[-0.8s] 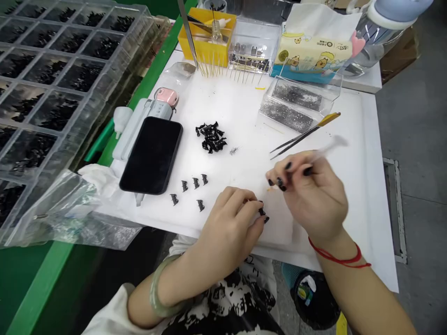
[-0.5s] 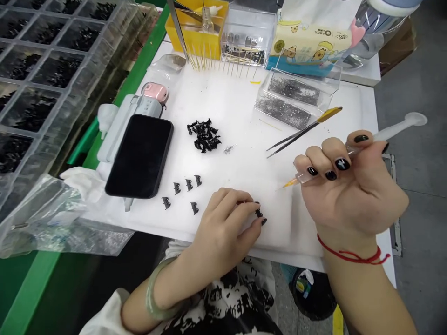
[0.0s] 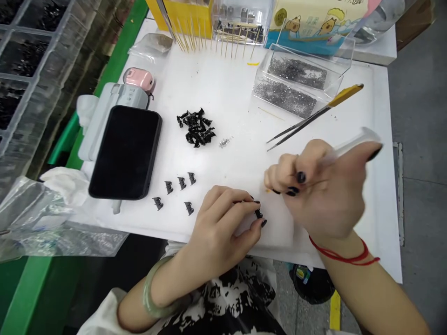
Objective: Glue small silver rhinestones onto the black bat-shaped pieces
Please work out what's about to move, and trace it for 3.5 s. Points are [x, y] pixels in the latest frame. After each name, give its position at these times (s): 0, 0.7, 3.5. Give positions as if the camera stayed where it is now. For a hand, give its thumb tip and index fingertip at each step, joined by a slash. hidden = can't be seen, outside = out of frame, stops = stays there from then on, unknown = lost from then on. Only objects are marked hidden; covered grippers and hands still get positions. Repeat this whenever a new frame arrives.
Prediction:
glue syringe with orange needle tip: [323, 162] [373, 164] [345, 175]

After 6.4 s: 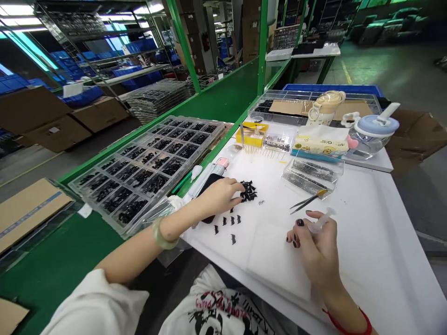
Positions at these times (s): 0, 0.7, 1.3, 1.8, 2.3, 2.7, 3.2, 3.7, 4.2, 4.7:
glue syringe with orange needle tip: [314, 228] [310, 226] [309, 226] [308, 227] [326, 226] [345, 226] [312, 219] [351, 224] [330, 234] [328, 236]
left hand: [240, 200]/[243, 193] [256, 188]/[256, 181] [248, 198]/[248, 193] [245, 187]/[245, 188] [279, 261]/[289, 275] [287, 267]/[288, 255] [268, 254]/[287, 256] [282, 261]/[284, 257] [277, 264]/[279, 257] [276, 263]/[278, 258]
right hand: [297, 219]/[306, 217] [295, 217]/[298, 214] [295, 217]/[295, 213] [295, 218]/[296, 215] [311, 214]/[317, 218] [338, 205]/[342, 215] [308, 218]/[307, 222] [360, 209]/[353, 219] [362, 213]/[349, 244] [344, 204]/[332, 238]

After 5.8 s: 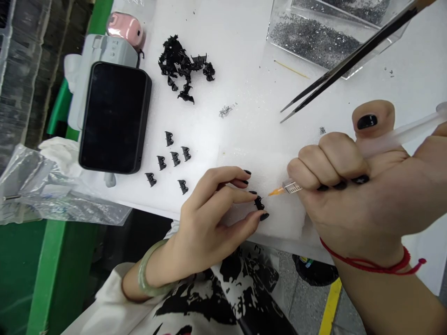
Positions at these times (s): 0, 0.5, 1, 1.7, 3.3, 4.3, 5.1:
glue syringe with orange needle tip: [363, 151] [372, 162] [361, 158] [351, 154] [344, 159] [317, 145] [358, 148]
black bat-shaped piece: [259, 203] [260, 203] [260, 203] [260, 204] [255, 211] [164, 186] [164, 186]
left hand: [257, 204]/[257, 201] [257, 206]/[255, 203] [255, 208]/[253, 206] [253, 206]/[255, 205] [259, 226]/[251, 212] [193, 106]/[195, 101] [257, 210]/[283, 207]

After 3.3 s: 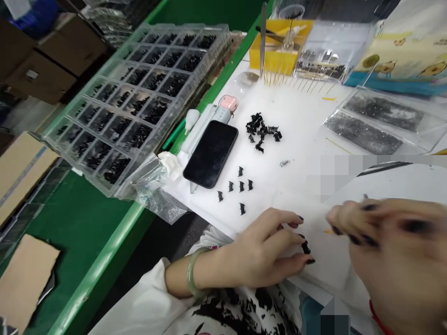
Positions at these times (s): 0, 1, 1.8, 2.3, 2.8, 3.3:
glue syringe with orange needle tip: [391, 228] [366, 211] [401, 224] [440, 222] outside [420, 224]
black bat-shaped piece: [306, 248] [228, 204] stops
left hand: [308, 262]/[304, 247] [258, 152]/[259, 148] [304, 248]/[328, 252] [305, 251]/[316, 248] [306, 250]/[312, 242] [305, 247]/[305, 245]
right hand: [389, 214]/[373, 225] [367, 193]/[346, 209] [418, 209]/[358, 206] outside unknown

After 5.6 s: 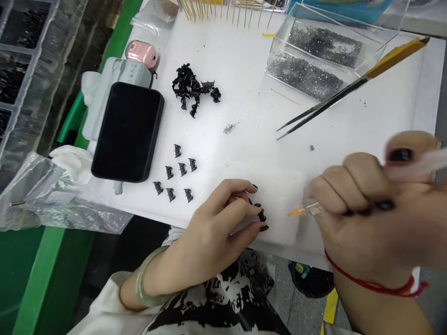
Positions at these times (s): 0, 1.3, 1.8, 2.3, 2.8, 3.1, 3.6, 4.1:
glue syringe with orange needle tip: [377, 181] [340, 172] [340, 171] [342, 170] [354, 160] [315, 165] [308, 161] [297, 160]
black bat-shaped piece: [262, 215] [261, 215] [262, 215] [262, 215] [259, 217] [155, 172] [167, 153] [160, 153]
left hand: [251, 217]/[254, 219] [249, 215]/[254, 219] [250, 216]/[254, 220] [251, 217]/[256, 221] [261, 224]/[262, 223] [166, 177]/[170, 171] [163, 155]/[169, 149] [205, 101]/[205, 86]

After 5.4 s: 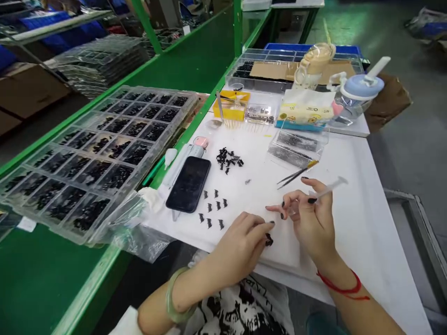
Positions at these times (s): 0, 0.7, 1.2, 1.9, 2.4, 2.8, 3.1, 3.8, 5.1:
glue syringe with orange needle tip: [312, 197] [320, 194] [320, 207] [313, 209] [313, 209] [312, 210] [312, 216] [322, 217] [305, 207]
left hand: [261, 235]/[276, 228] [264, 238]/[269, 234] [259, 239]/[266, 237] [262, 239]/[265, 236] [262, 239]/[266, 236] [263, 239]/[267, 236] [263, 239]/[265, 238] [262, 238]/[267, 238] [263, 238]/[269, 239]
right hand: [300, 189]/[299, 182] [326, 186]/[327, 188] [344, 168]/[328, 213] [304, 174]/[322, 218] [332, 172]/[320, 220] [312, 175]/[320, 219] [298, 204]/[319, 228] [317, 200]/[337, 233] [311, 177]/[310, 212]

